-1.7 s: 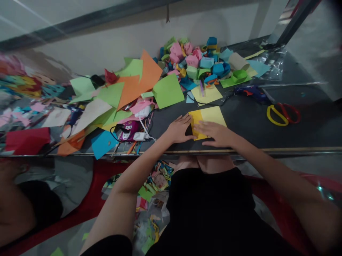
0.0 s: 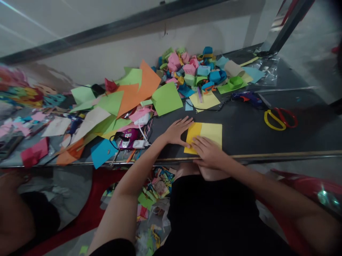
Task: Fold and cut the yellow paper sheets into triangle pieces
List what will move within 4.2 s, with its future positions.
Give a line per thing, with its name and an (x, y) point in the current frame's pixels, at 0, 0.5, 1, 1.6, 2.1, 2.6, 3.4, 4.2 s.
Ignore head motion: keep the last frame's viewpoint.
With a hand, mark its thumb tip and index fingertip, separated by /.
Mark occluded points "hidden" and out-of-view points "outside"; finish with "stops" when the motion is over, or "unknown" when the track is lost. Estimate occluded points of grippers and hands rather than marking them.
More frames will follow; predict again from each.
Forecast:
bright yellow paper sheet: (193, 134) (208, 100) (201, 111) (200, 125) (202, 127) (205, 127) (205, 124) (194, 98)
left hand: (191, 147)/(195, 122) (178, 97)/(188, 96) (189, 98)/(188, 101) (193, 103)/(192, 107) (198, 108)/(197, 111) (200, 111)/(194, 116) (194, 117)/(189, 121) (213, 114)/(204, 96)
right hand: (193, 161)/(191, 144) (222, 84)/(221, 96) (207, 101)/(208, 105) (200, 113)/(202, 116) (201, 116)/(204, 119) (199, 110)/(204, 112) (205, 105)/(207, 107) (210, 100)/(214, 112)

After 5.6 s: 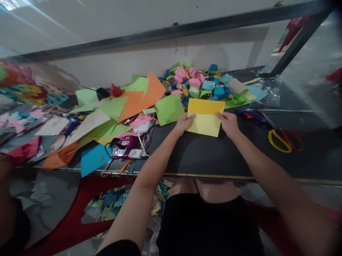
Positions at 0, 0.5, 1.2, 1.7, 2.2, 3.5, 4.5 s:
bright yellow paper sheet: (206, 107) (202, 119) (209, 108) (208, 118) (209, 117) (208, 109) (209, 114)
pale yellow paper square: (204, 124) (198, 134) (193, 114) (192, 118) (192, 115) (200, 93) (202, 97)
left hand: (196, 114)/(195, 116) (192, 111)/(188, 119) (185, 106)/(189, 111) (192, 113)/(192, 115) (196, 116)/(191, 114) (206, 116)/(203, 115) (208, 118)/(203, 122)
right hand: (215, 112)/(215, 118) (211, 113)/(211, 121) (214, 112)/(215, 115) (208, 120)/(211, 122) (211, 117)/(211, 121) (216, 109)/(214, 115) (209, 117)/(213, 122)

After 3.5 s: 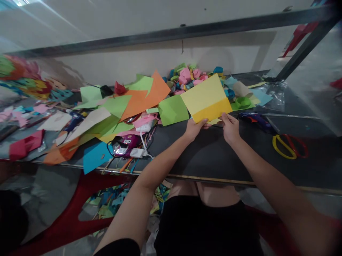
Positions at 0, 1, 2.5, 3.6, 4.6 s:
bright yellow paper sheet: (212, 111) (212, 116) (211, 120) (212, 117) (217, 119)
pale yellow paper square: (204, 95) (206, 99) (211, 103) (214, 97) (215, 101)
left hand: (209, 118)/(207, 117) (211, 120)/(206, 125) (207, 124)/(204, 126) (204, 118)/(201, 123) (213, 127)/(206, 132)
right hand: (221, 112)/(218, 118) (213, 119)/(217, 125) (225, 117)/(223, 133) (224, 116)/(223, 131) (211, 124)/(213, 135)

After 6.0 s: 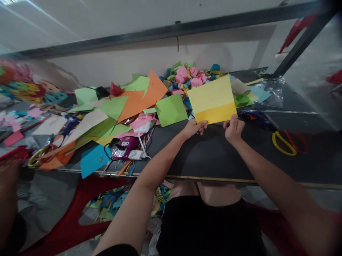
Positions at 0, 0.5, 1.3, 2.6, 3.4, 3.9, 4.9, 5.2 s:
bright yellow paper sheet: (216, 114) (220, 113) (212, 118) (217, 113) (200, 142) (206, 146) (172, 131) (172, 131)
pale yellow paper square: (211, 94) (213, 94) (199, 106) (198, 107) (173, 111) stops
left hand: (211, 120)/(205, 128) (207, 117)/(206, 122) (190, 108)/(190, 113) (183, 107)/(183, 119) (200, 111)/(198, 107) (208, 123)/(210, 126) (214, 125)/(218, 121) (223, 127)/(222, 127)
right hand: (233, 114)/(223, 129) (219, 114)/(218, 123) (210, 119)/(216, 132) (218, 112)/(220, 121) (206, 134)/(209, 136) (206, 126)/(216, 133) (229, 122)/(229, 122) (229, 123)/(229, 123)

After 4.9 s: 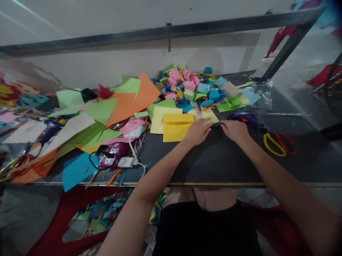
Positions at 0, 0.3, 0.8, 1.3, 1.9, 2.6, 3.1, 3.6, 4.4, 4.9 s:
left hand: (207, 127)/(212, 123) (216, 129)/(215, 129) (201, 122)/(204, 122) (208, 124)/(209, 124) (208, 120)/(208, 120) (205, 120)/(205, 123) (206, 119)/(206, 120) stops
right hand: (221, 124)/(221, 124) (222, 125)/(222, 125) (230, 120)/(231, 119) (220, 122)/(217, 120) (214, 121)/(211, 121) stops

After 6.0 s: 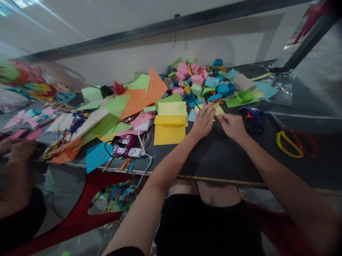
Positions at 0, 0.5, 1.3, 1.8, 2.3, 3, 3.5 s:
left hand: (212, 117)/(215, 113) (212, 115)/(213, 110) (214, 117)/(215, 116) (217, 118)/(218, 118) (220, 116)/(224, 115) (215, 114)/(218, 112) (215, 114)/(219, 113)
right hand: (217, 116)/(215, 119) (217, 112)/(213, 121) (219, 114)/(215, 114) (221, 116)/(220, 118) (226, 113)/(224, 116) (219, 113)/(219, 115) (223, 111)/(220, 113)

